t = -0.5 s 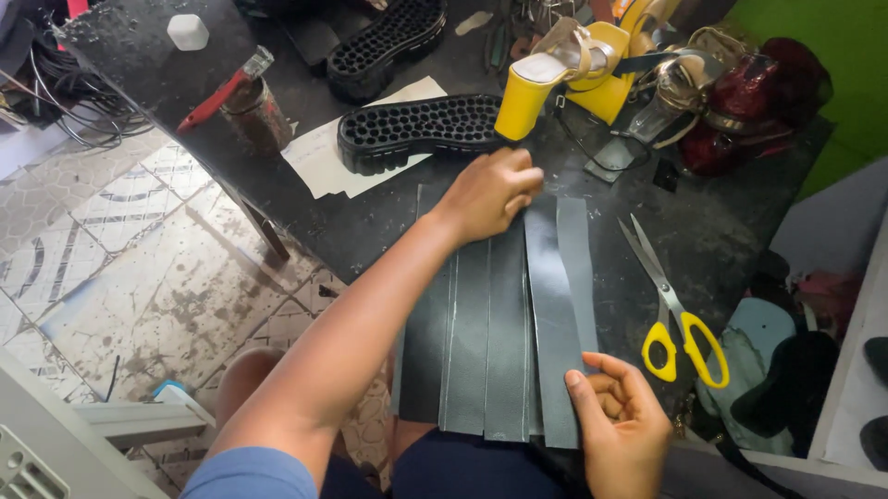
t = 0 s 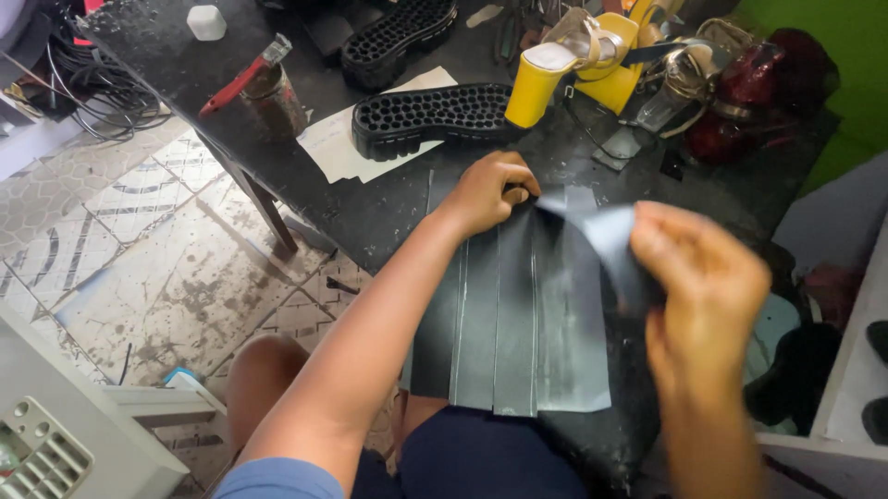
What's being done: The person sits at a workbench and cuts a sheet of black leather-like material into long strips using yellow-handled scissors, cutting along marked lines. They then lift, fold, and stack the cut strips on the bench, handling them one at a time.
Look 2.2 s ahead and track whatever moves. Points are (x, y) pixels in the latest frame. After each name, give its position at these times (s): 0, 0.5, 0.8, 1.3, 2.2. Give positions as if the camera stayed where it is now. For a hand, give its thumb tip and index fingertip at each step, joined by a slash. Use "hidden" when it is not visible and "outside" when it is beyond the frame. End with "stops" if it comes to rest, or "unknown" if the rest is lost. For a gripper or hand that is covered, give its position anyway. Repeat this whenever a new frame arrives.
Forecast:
black leather strip: (599, 231) (592, 139) (589, 111) (563, 101) (567, 304)
left hand: (523, 198)/(534, 192) (564, 222)/(531, 193) (557, 226)/(531, 184) (560, 226)/(534, 182) (520, 199)/(536, 193)
right hand: (640, 235)/(647, 213) (642, 97)/(642, 97) (638, 56)/(637, 55) (597, 48)/(595, 32) (590, 357)/(602, 331)

